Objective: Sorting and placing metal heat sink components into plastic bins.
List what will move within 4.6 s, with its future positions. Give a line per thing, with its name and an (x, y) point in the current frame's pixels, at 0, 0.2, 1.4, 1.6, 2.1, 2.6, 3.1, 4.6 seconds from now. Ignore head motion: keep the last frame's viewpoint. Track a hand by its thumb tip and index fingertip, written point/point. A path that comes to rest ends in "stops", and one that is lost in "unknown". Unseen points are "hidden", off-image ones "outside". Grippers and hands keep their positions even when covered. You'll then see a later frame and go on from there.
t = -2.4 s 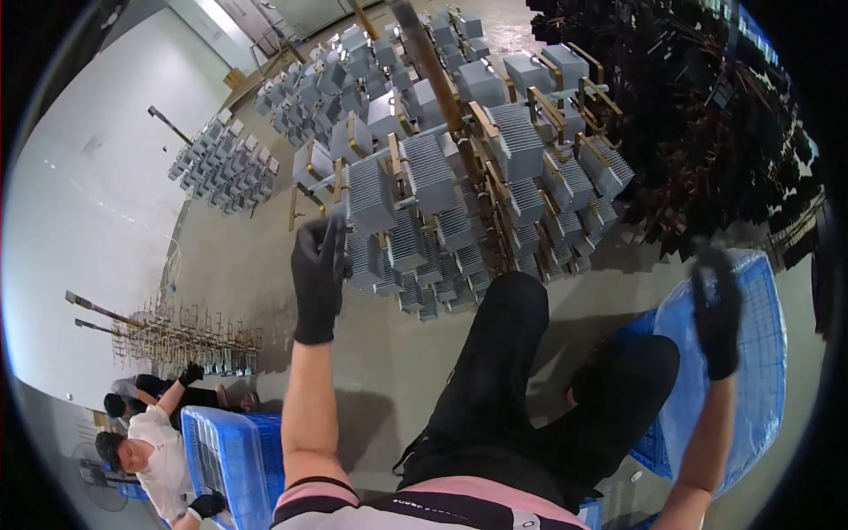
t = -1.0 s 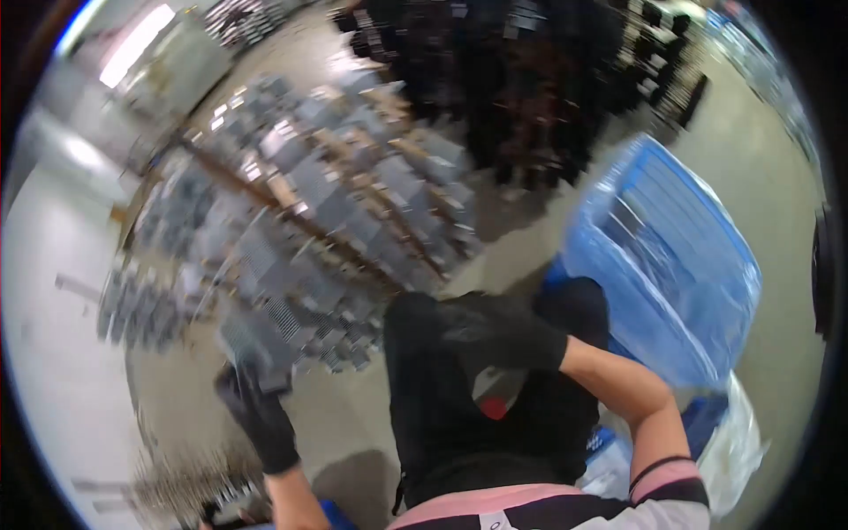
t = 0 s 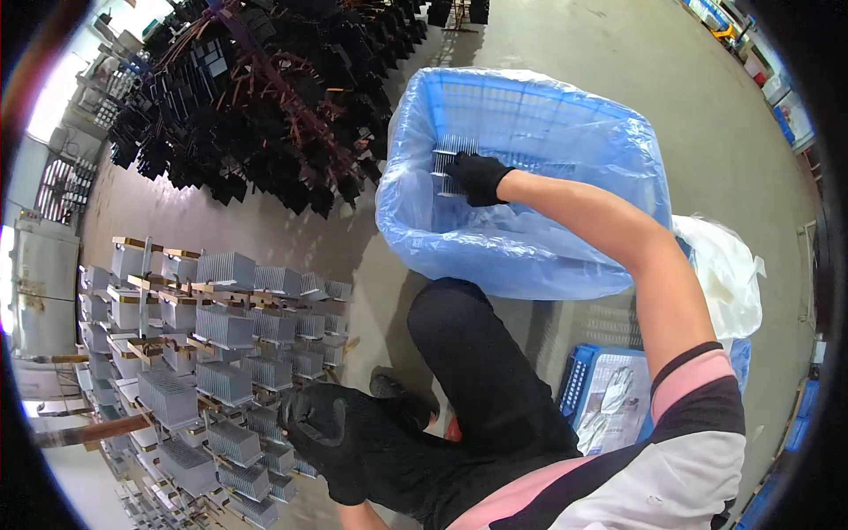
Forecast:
finned aluminum heat sink: (187, 465) (187, 465) (187, 465) (187, 465) (186, 461) (251, 467) (376, 229) hidden
left hand: (339, 403)/(306, 396) (336, 405)/(301, 397) (184, 481)/(190, 485) (185, 463)/(190, 460) (207, 472)/(187, 452) (275, 477)/(250, 473) (387, 383)/(318, 372) (255, 514)/(258, 519)
right hand: (469, 194)/(446, 170) (462, 195)/(434, 183) (323, 409)/(301, 400) (329, 390)/(307, 382) (334, 382)/(312, 375) (353, 456)/(317, 429) (412, 274)/(384, 172) (367, 342)/(333, 326)

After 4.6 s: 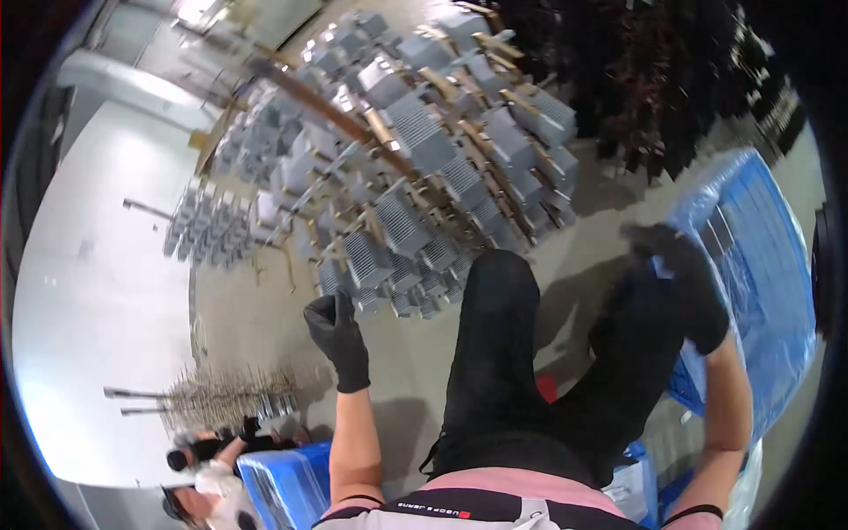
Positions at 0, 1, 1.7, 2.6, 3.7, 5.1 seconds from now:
finned aluminum heat sink: (335, 280) (335, 280) (344, 291) (747, 215) (675, 253) (687, 261)
left hand: (340, 292)/(332, 297) (337, 286)/(339, 285) (328, 294)/(324, 292) (673, 296)/(665, 220) (679, 347)/(708, 321) (586, 305)/(583, 273)
right hand: (643, 265)/(637, 230) (559, 301)/(551, 277) (555, 309)/(550, 283) (716, 257)/(751, 187) (671, 266)/(673, 241) (688, 356)/(702, 336)

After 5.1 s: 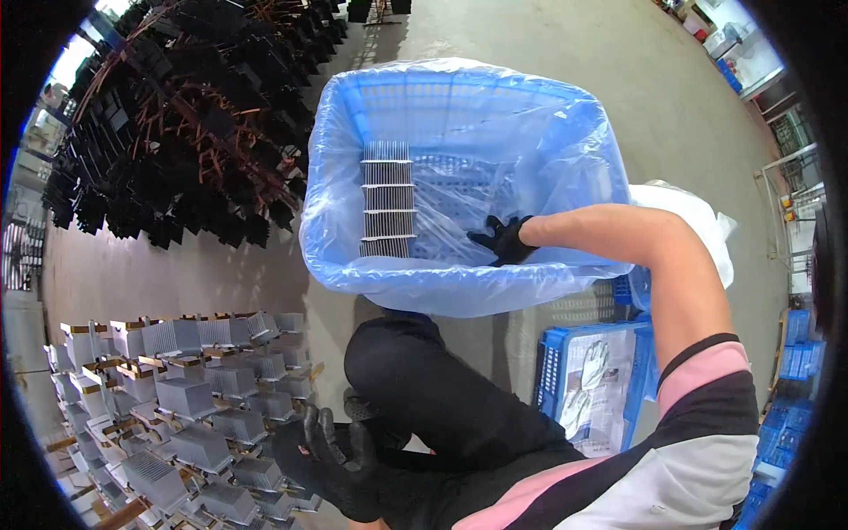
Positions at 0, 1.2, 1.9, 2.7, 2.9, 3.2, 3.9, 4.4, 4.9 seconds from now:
finned aluminum heat sink: outside outside outside outside outside outside (245, 519) (287, 527) (313, 372)
left hand: (352, 427)/(320, 416) (344, 446)/(321, 432) (345, 450)/(325, 435) (306, 510)/(296, 513) outside outside (251, 522)/outside outside (385, 475)/(326, 481)
right hand: (489, 269)/(482, 236) (514, 172)/(505, 152) (529, 251)/(501, 224) (451, 184)/(430, 157) (360, 304)/(335, 289) (325, 457)/(297, 450) (327, 441)/(302, 431) (365, 490)/(331, 464) (385, 408)/(339, 333)

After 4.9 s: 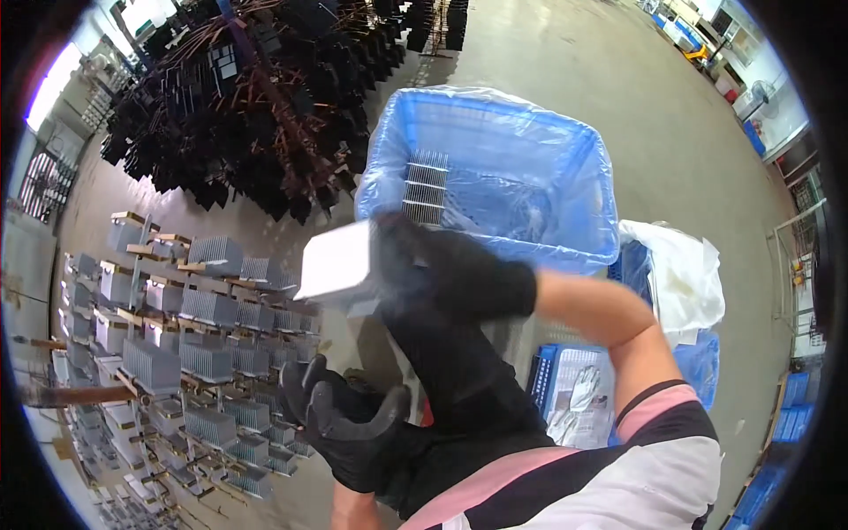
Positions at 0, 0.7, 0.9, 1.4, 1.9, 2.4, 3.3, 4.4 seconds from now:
finned aluminum heat sink: (347, 266) (453, 168) (450, 166) (459, 164) hidden hidden hidden (453, 163)
finned aluminum heat sink: (212, 427) (212, 427) (212, 427) (212, 427) (212, 427) (212, 427) (211, 418) (460, 181)
left hand: (376, 390)/(324, 376) (329, 391)/(293, 384) (333, 391)/(299, 383) (334, 397)/(301, 389) (262, 475)/(252, 479) (220, 445)/(220, 455) (225, 433)/(219, 428) (310, 399)/(271, 392)
right hand: (393, 314)/(374, 243) (465, 180)/(453, 156) (458, 177)/(448, 152) (465, 171)/(456, 153) (384, 177)/(372, 160) (318, 391)/(301, 383) (314, 376)/(294, 365) (472, 187)/(460, 168)

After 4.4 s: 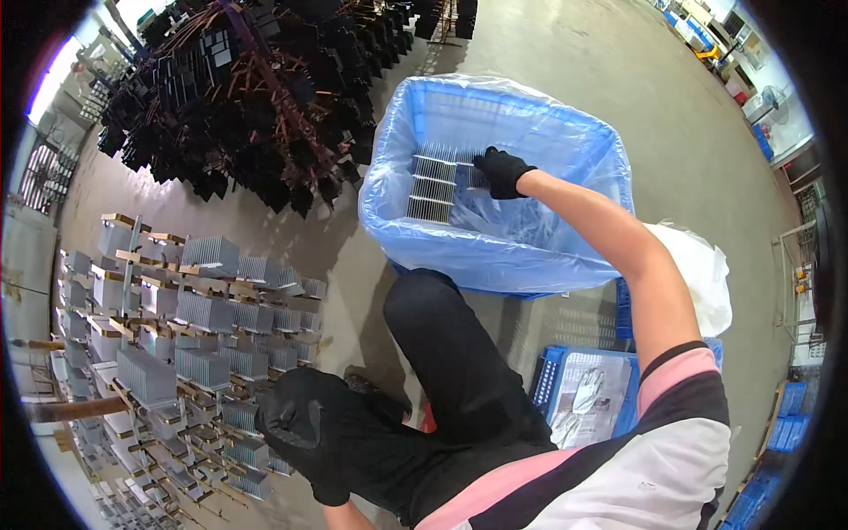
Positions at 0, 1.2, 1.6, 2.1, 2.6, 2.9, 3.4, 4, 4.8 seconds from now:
finned aluminum heat sink: (147, 378) (147, 378) (147, 378) (139, 363) (156, 364) (213, 265) (474, 201) (479, 191) hidden
left hand: (315, 405)/(275, 398) (278, 425)/(251, 426) (150, 408)/(161, 408) (141, 378)/(155, 383) (177, 418)/(172, 411) (242, 430)/(229, 423) (295, 398)/(272, 396) (324, 381)/(302, 377) outside
right hand: (490, 182)/(477, 161) (394, 142)/(375, 120) (185, 409)/(141, 367) (166, 384)/(147, 352) (159, 375)/(158, 320) (264, 299)/(225, 208) (495, 212)/(480, 193) (479, 206)/(464, 193) (334, 272)/(316, 257)

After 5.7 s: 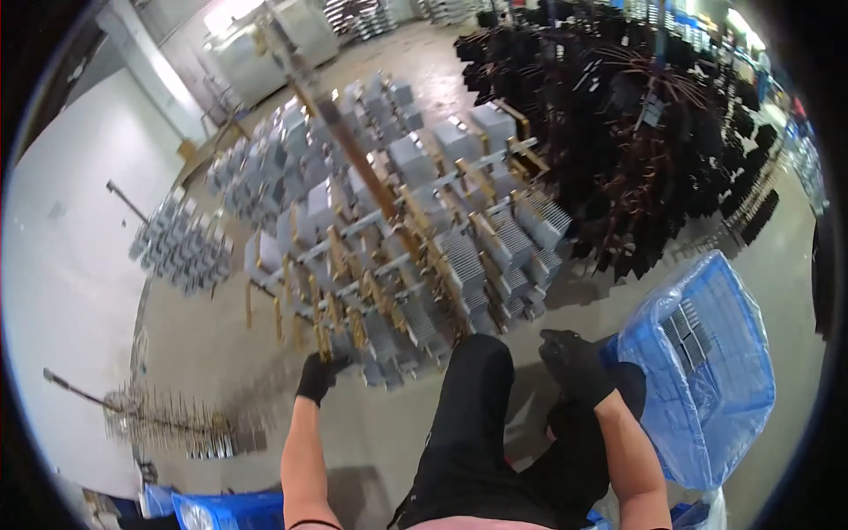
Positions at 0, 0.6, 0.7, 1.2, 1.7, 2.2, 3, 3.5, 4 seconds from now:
finned aluminum heat sink: (343, 348) (343, 348) (343, 348) (353, 340) (357, 377) (621, 340) (665, 368) (664, 361) hidden
left hand: (347, 358)/(341, 362) (344, 353)/(337, 351) (360, 350)/(350, 349) (350, 346)/(340, 347) (358, 399)/(347, 393) (568, 401)/(564, 366) (488, 359)/(472, 335) (493, 365)/(477, 346) (367, 376)/(360, 384)
right hand: (549, 350)/(549, 332) (548, 348)/(550, 328) (556, 347)/(559, 328) (553, 348)/(557, 328) (527, 385)/(529, 355) (602, 382)/(636, 337) (663, 378)/(667, 360) (661, 363)/(663, 356) (615, 348)/(615, 322)

